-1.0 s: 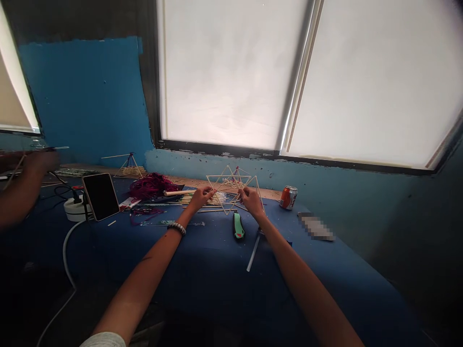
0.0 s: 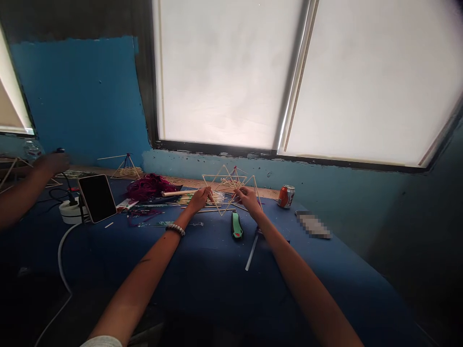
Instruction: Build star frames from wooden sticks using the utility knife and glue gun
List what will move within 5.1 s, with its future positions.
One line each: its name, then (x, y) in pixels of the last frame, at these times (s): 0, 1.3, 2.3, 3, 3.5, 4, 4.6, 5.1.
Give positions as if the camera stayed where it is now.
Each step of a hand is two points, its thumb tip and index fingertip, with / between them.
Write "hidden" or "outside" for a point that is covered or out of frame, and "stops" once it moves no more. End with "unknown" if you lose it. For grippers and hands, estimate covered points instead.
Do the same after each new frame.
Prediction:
wooden stick star frame: (224, 190) (225, 190) (225, 191) (224, 191) (224, 191) (225, 191) (224, 191) (215, 182)
left hand: (212, 186)/(212, 196) (212, 187)/(212, 196) (212, 187)/(212, 196) (212, 187)/(212, 197) (212, 187)/(213, 197) (212, 187)/(213, 197) (212, 186)/(213, 195) (202, 179)/(201, 184)
right hand: (233, 188)/(235, 195) (233, 189)/(235, 195) (234, 189)/(234, 195) (234, 189)/(233, 194) (235, 189)/(233, 193) (234, 189)/(233, 195) (235, 189)/(233, 193) (231, 181)/(227, 188)

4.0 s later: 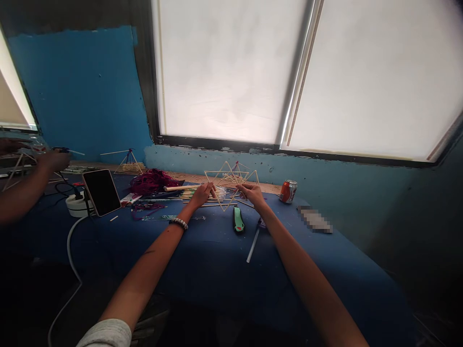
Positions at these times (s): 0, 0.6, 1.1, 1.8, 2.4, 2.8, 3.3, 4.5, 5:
wooden stick star frame: (226, 186) (226, 185) (217, 177) (200, 214) (200, 222) (199, 223) (196, 222) (202, 221) (207, 221)
left hand: (213, 182)/(215, 192) (214, 181)/(215, 190) (204, 174)/(202, 179) (190, 212)/(182, 220) (185, 219)/(183, 220) (177, 240)/(176, 236) (167, 232)/(167, 234) (182, 229)/(182, 232) (185, 229)/(188, 228)
right hand: (236, 184)/(235, 190) (237, 184)/(235, 188) (232, 176)/(229, 182) (215, 211)/(219, 216) (216, 217)/(220, 218) (222, 217)/(224, 224) (221, 205)/(219, 208) (268, 206)/(267, 209) (274, 232)/(274, 229)

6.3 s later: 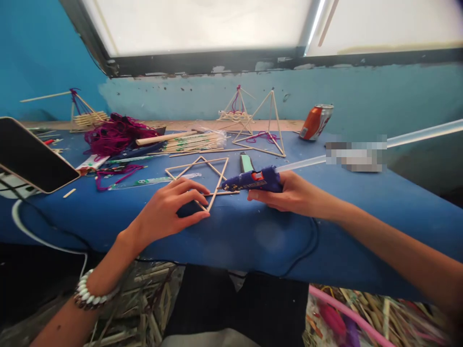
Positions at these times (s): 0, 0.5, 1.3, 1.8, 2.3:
blue hot glue gun: (257, 180) (263, 177) (272, 170) (274, 174) (278, 173)
right hand: (248, 198)/(249, 202) (251, 194)/(255, 202) (254, 192)/(254, 199) (254, 192)/(260, 201) (255, 194)/(263, 201)

